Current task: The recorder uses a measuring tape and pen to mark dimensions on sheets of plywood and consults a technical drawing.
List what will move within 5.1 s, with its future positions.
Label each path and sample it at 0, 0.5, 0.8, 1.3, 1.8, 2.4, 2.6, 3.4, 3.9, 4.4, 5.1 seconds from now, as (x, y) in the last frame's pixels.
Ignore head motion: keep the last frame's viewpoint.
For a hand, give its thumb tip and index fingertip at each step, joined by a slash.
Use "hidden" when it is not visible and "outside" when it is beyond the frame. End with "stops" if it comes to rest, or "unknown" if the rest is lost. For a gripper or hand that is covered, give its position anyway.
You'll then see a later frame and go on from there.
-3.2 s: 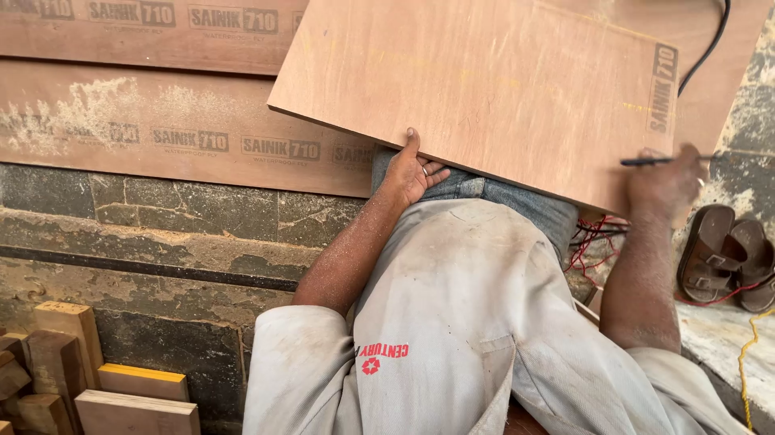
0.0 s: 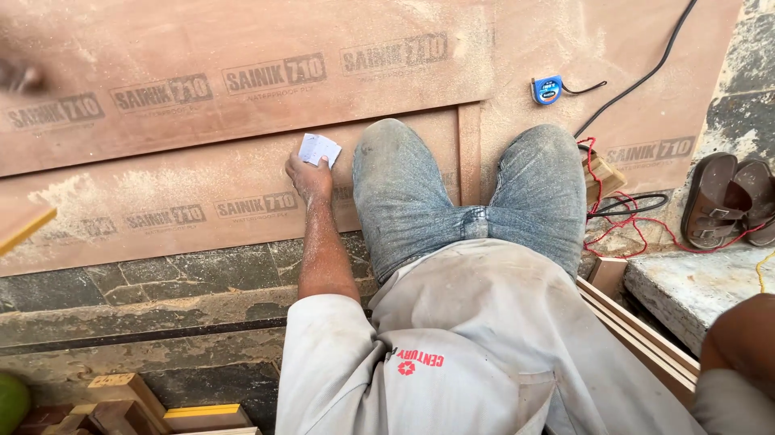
blue tape measure with green blade: (547, 91) (522, 109) (520, 122) (540, 163) (519, 164) (529, 145) (535, 144) (539, 130) (537, 132) (532, 126) (548, 135)
white paper with technical drawing: (320, 150) (285, 168) stops
left hand: (324, 161)/(295, 151) (364, 265)/(354, 256) (577, 303)/(598, 298) outside (391, 260)/(390, 254) (365, 237)/(369, 237) (366, 236)/(369, 235) (359, 237)/(363, 234) (359, 237)/(363, 234) (357, 241)/(361, 236) (342, 216)/(348, 214)

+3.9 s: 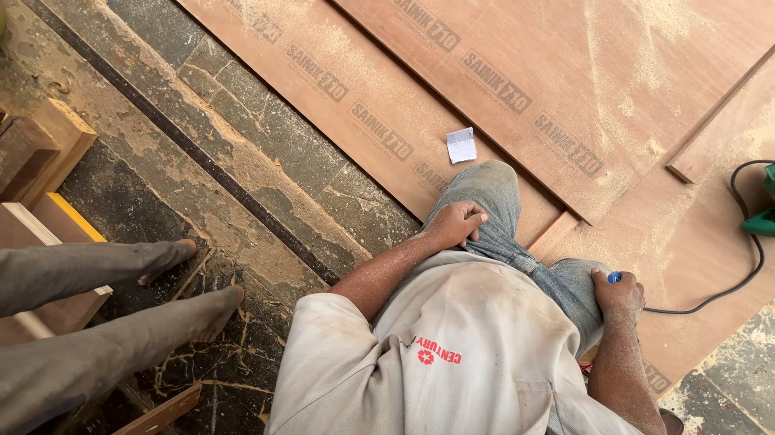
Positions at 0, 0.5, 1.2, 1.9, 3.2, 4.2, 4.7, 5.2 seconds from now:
blue tape measure with green blade: (614, 278) (611, 274) (621, 286) (608, 321) (585, 258) (564, 260) (600, 257) (638, 253)
white paper with technical drawing: (461, 145) (461, 145) (461, 145) (475, 167) (570, 213) (586, 171) (601, 234) (580, 197)
left hand: (485, 217)/(481, 221) (482, 217)/(479, 220) (474, 199)/(472, 204) (464, 172)/(463, 175) (551, 211)/(564, 170) (544, 174)/(550, 163) (580, 219)/(593, 140) (559, 190)/(566, 177)
right hand: (593, 272)/(623, 278) (591, 269)/(620, 275) (599, 280)/(631, 286) (589, 307)/(583, 304) (580, 249)/(581, 255) (583, 237)/(565, 229) (612, 245)/(609, 232) (643, 223)/(629, 227)

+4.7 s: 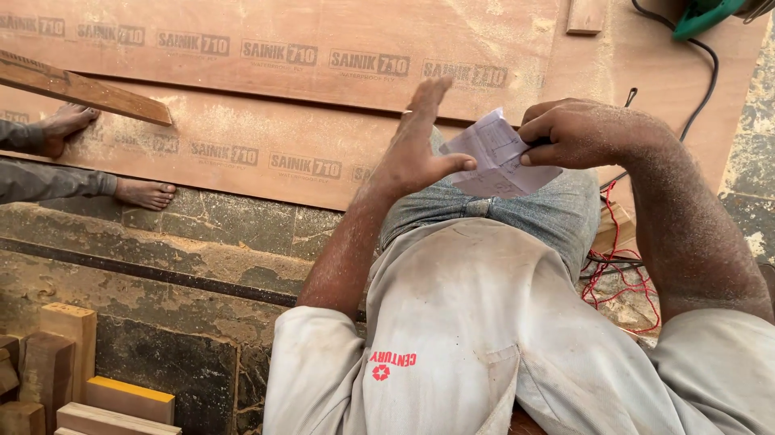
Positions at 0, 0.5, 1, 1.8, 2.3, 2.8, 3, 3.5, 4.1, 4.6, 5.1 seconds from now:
blue tape measure with green blade: (533, 166) (564, 143) (518, 157) hidden hidden hidden hidden hidden hidden hidden hidden
white paper with technical drawing: (499, 157) (462, 134) (454, 143) (454, 146) stops
left hand: (476, 154)/(443, 76) (447, 135)/(452, 117) (435, 143)/(437, 128) (433, 144)/(437, 126) (428, 145)/(435, 129) (432, 154)/(434, 132) (432, 155)/(434, 132) (432, 155)/(434, 132) (429, 148)/(432, 128) (416, 133)/(428, 123) (434, 155)/(438, 139)
right hand: (522, 158)/(518, 144) (545, 118)/(539, 126) (521, 122)/(500, 138) (497, 137)/(499, 141) stops

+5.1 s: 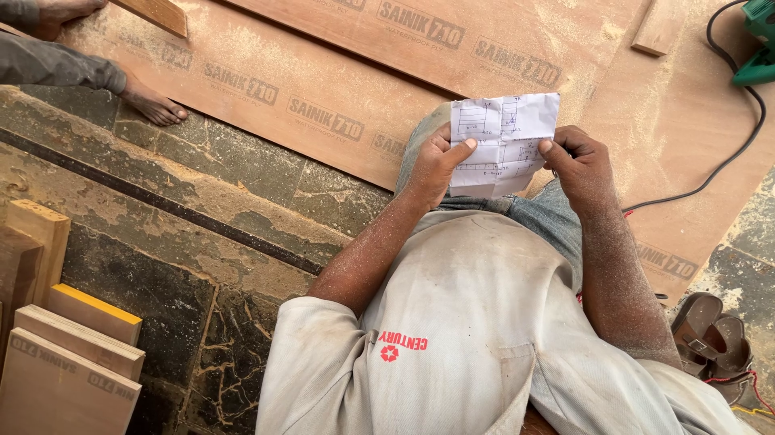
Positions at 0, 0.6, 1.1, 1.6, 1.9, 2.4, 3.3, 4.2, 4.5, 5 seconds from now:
blue tape measure with green blade: hidden hidden hidden (588, 142) (610, 97) (554, 100) (313, 372) (260, 404) (254, 397) (259, 393)
white paper with technical drawing: (501, 144) (504, 143) (507, 141) (543, 109) (576, 58) (516, 82) (473, 109) stops
left hand: (474, 143)/(480, 126) (473, 140)/(480, 123) (472, 137)/(480, 120) (475, 136)/(476, 120) (442, 154)/(444, 144) (445, 148)/(442, 144) (313, 361)/(315, 357) (253, 399)/(256, 397) (247, 391)/(248, 389) (254, 389)/(256, 386)
right hand: (542, 142)/(539, 148) (542, 141)/(539, 146) (544, 141)/(541, 147) (585, 113)/(578, 118) (618, 62)/(609, 70) (544, 98)/(549, 80) (211, 212)/(199, 204) (379, 163)/(378, 137) (367, 159)/(370, 132) (353, 155)/(356, 129)

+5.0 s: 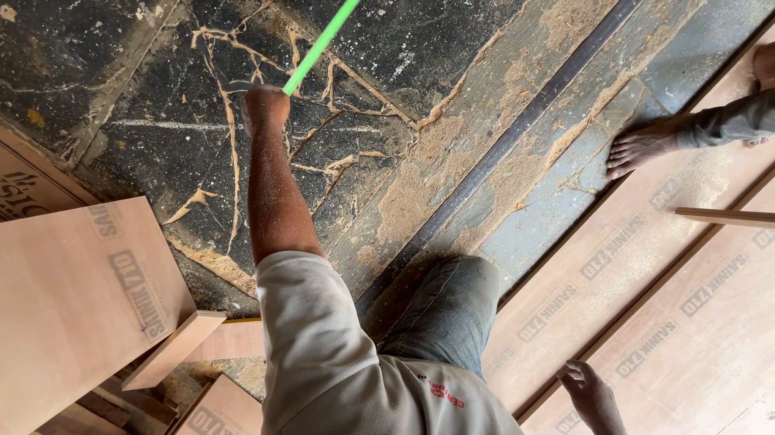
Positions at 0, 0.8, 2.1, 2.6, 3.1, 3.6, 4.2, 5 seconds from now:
blue tape measure with green blade: (269, 103) (268, 114) (258, 85) (311, 132) (393, 221) (411, 241) (452, 248) (522, 368)
left hand: (277, 97)/(279, 97) (272, 103)/(271, 106) (275, 70)/(268, 74) (318, 123)/(320, 130) (407, 222)/(401, 224) (418, 248)/(413, 244) (464, 252)/(454, 248) (518, 371)/(531, 361)
right hand: (560, 371)/(571, 365) (568, 371)/(581, 367) (574, 379)/(585, 374) (560, 350)/(570, 343) (499, 384)/(509, 381) (457, 405)/(461, 405) (457, 412)/(457, 409) (520, 378)/(523, 371)

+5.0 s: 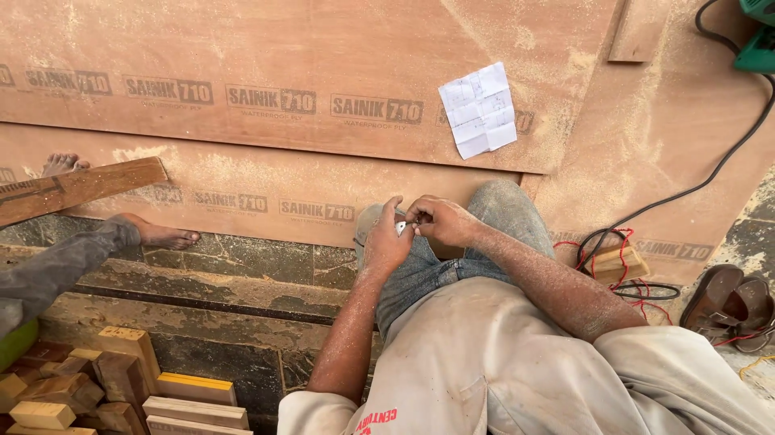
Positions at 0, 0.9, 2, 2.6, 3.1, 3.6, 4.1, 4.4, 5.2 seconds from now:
blue tape measure with green blade: (401, 226) (360, 256) (375, 179) (375, 175) (373, 174) (374, 189) (363, 214) (356, 230) (340, 275)
white paper with technical drawing: (478, 110) (478, 110) (478, 110) (478, 110) (478, 110) (470, 109) (478, 107) (542, 137) (463, 172)
left hand: (411, 224)/(396, 195) (362, 240)/(368, 246) (379, 172)/(378, 174) (379, 168)/(379, 173) (375, 168)/(377, 172) (372, 172)/(375, 177) (361, 193)/(366, 200) (356, 210)/(360, 212) (336, 256)/(341, 256)
right hand: (414, 227)/(407, 216) (523, 197)/(522, 180) (409, 133)/(403, 104) (402, 143)/(388, 115) (400, 152)/(385, 124) (478, 119)/(529, 91) (494, 113)/(501, 109) (562, 141)/(562, 139) (535, 146)/(547, 141)

